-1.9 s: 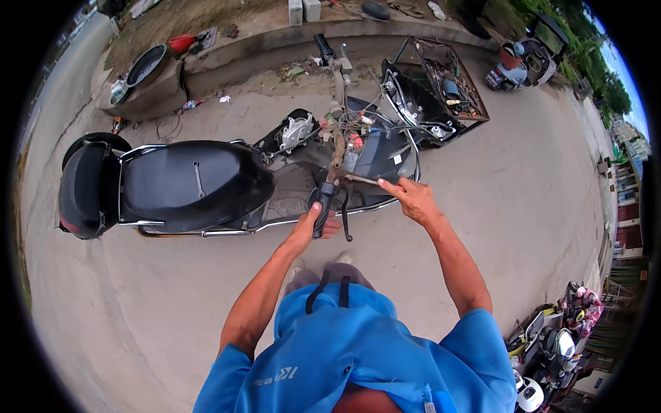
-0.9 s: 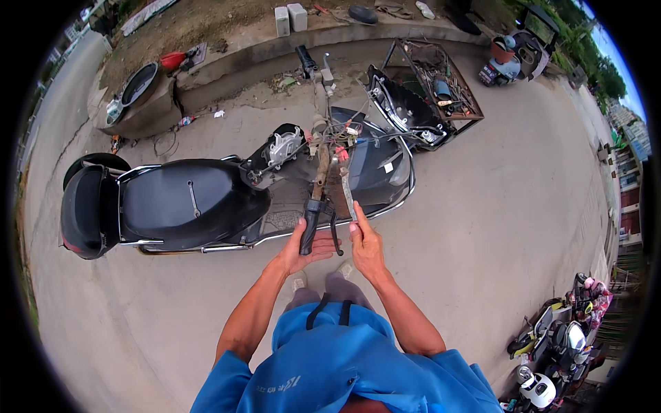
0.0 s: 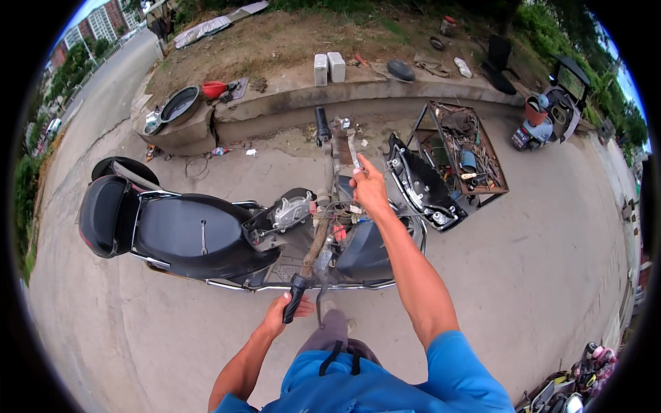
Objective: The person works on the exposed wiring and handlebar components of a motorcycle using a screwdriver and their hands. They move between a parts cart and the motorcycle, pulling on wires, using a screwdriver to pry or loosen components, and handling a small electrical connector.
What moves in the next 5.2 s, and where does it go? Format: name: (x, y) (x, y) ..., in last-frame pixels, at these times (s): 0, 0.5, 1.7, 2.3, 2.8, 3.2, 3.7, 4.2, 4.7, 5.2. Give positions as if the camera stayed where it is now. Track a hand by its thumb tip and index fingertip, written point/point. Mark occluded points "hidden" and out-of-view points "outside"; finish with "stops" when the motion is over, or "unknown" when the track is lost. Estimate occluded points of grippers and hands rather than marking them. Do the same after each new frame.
wire brush: (353, 153) (376, 150) (358, 173) (352, 153) (363, 146) (343, 143) (343, 137) (335, 136) (337, 143) (320, 162)
scooter handlebar with black grips: (325, 212) (330, 219) (335, 216) (332, 218) (327, 216) (317, 221) (314, 220) (317, 220) (319, 222) (322, 222)
left hand: (286, 291)/(307, 298) (294, 299)/(308, 305) (301, 304)/(308, 308) (294, 303)/(303, 307) (283, 301)/(291, 307) (277, 300)/(287, 306) (275, 301)/(286, 309) (278, 301)/(289, 308) (280, 302)/(289, 308) (286, 303)/(294, 308)
right hand: (356, 171)/(358, 157) (376, 173)/(377, 157) (367, 190)/(367, 172) (358, 173)/(358, 160) (363, 174)/(367, 155) (348, 183)/(350, 158) (352, 180)/(353, 152) (340, 159)/(344, 144) (345, 177)/(349, 155) (359, 183)/(346, 163)

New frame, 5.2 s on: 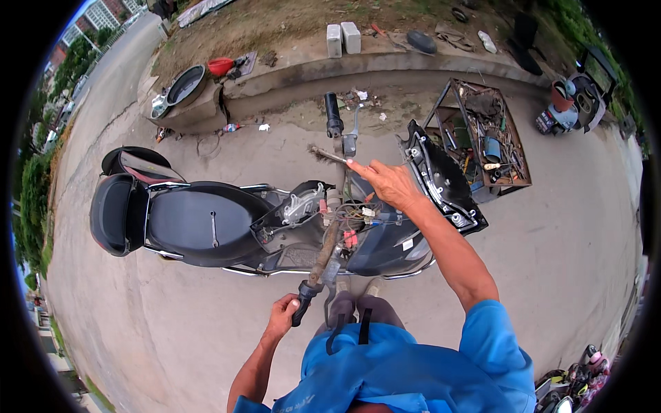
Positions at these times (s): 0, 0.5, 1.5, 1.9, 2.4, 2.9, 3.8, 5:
wire brush: (333, 157) (352, 158) (489, 161) (512, 183) hidden hidden hidden hidden
scooter handlebar with black grips: (336, 215) (344, 211) (342, 210) (327, 215) (331, 219) (338, 216) (301, 214) (324, 212)
left hand: (297, 299)/(305, 302) (307, 302)/(311, 301) (293, 298)/(318, 311) (282, 298)/(294, 301) (286, 301)/(298, 306) (293, 296)/(310, 303) (258, 299)/(263, 305) (277, 308)/(274, 311)
right hand: (376, 180)/(362, 159) (405, 168)/(379, 157) (487, 186)/(490, 183) (510, 195)/(515, 193) (510, 218)/(513, 216) (445, 311)/(448, 307) (486, 247)/(485, 241) (495, 162)/(496, 155)

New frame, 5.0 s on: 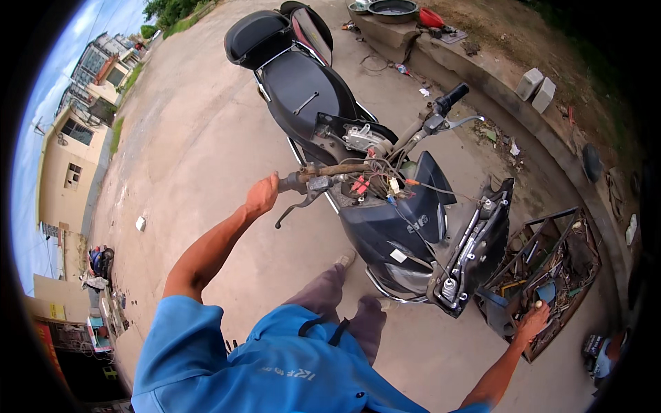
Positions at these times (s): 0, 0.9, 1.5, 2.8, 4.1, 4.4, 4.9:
cream-handled screwdriver: (539, 305) (310, 169) (302, 168) (288, 157) (302, 168) (284, 159) (306, 167)
scooter handlebar with black grips: (380, 165) (366, 153) (366, 153) (379, 161) (335, 138) stops
left hand: (275, 179)/(272, 182) (329, 177)/(344, 178) (339, 183)/(350, 183) (291, 204)/(294, 201) (322, 186)/(332, 180) stops
right hand: (535, 304)/(542, 301) (313, 169)/(321, 147) (304, 165)/(300, 145) (231, 133)/(245, 154) (290, 186)/(303, 162) (267, 171)/(278, 150) (295, 187)/(303, 168)

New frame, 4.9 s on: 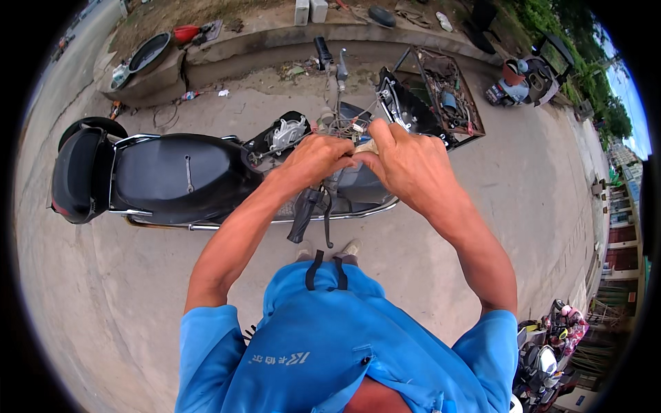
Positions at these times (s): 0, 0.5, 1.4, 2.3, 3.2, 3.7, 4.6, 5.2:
cream-handled screwdriver: (362, 149) (364, 151) (394, 166) (385, 177) (355, 188) (352, 178) (360, 191) (361, 175)
left hand: (348, 163)/(350, 154) (353, 165)/(355, 156) (336, 164)/(338, 157) (318, 172)/(323, 166) (313, 212)/(313, 219) (311, 216)/(311, 226) (306, 196)/(301, 175) (349, 184)/(352, 174)
right hand: (383, 161)/(378, 143) (375, 165)/(380, 145) (409, 164)/(418, 154) (398, 179)/(405, 169) (381, 213)/(373, 216) (385, 195)/(376, 203) (370, 212)/(380, 196) (391, 187)/(384, 166)

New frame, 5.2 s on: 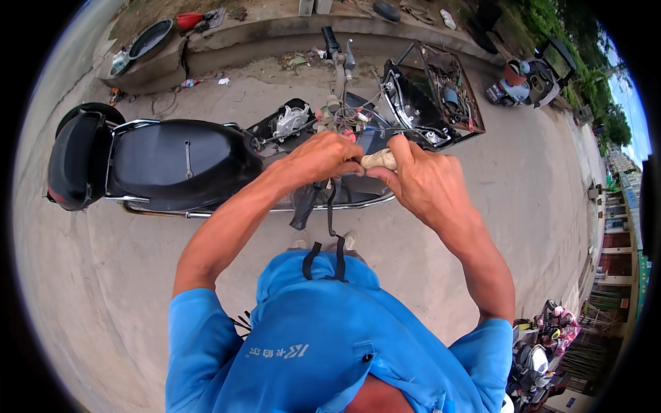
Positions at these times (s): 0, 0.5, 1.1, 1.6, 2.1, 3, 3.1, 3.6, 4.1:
cream-handled screwdriver: (370, 161) (375, 161) (373, 164) (380, 164) (400, 169) (391, 226) (389, 223) (376, 219) (371, 216)
left hand: (355, 171)/(358, 161) (359, 173)/(359, 163) (352, 172)/(353, 161) (352, 172)/(353, 160) (338, 168)/(340, 165) (338, 167)/(338, 166) (340, 157)/(338, 155) (332, 145)/(331, 142) (331, 137)/(328, 138)
right hand: (400, 174)/(393, 153) (388, 176)/(389, 154) (382, 173)/(390, 156) (397, 175)/(403, 161) (416, 182)/(420, 171) (408, 237)/(403, 239) (407, 236)/(400, 237) (391, 234)/(377, 226) (372, 233)/(370, 218)

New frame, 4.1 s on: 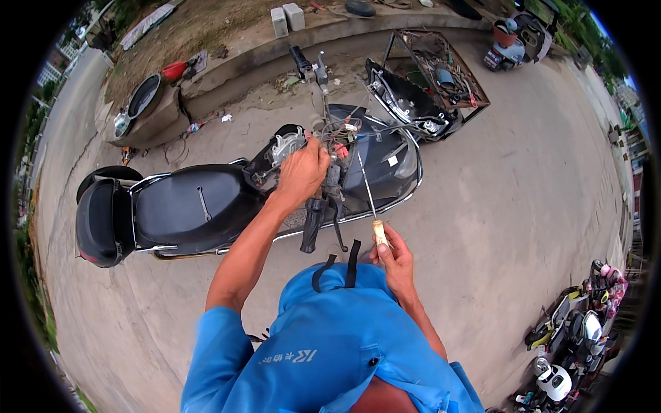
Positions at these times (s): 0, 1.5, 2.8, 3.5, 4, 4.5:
cream-handled screwdriver: (378, 225) (359, 214) (382, 217) (351, 173) (348, 176) (342, 173)
small rectangular brake reservoir cap: (334, 176) (334, 176) (315, 164) (285, 182) (294, 194) (292, 201)
left hand: (320, 157)/(317, 159) (311, 182)/(308, 171) (321, 176)/(317, 157) (267, 183)/(301, 174) (281, 198)/(308, 186) (280, 206)/(306, 194)
right hand: (382, 243)/(379, 227) (360, 228)/(363, 212) (377, 225)/(378, 223) (336, 184)/(346, 165) (337, 194)/(347, 167) (334, 188)/(340, 166)

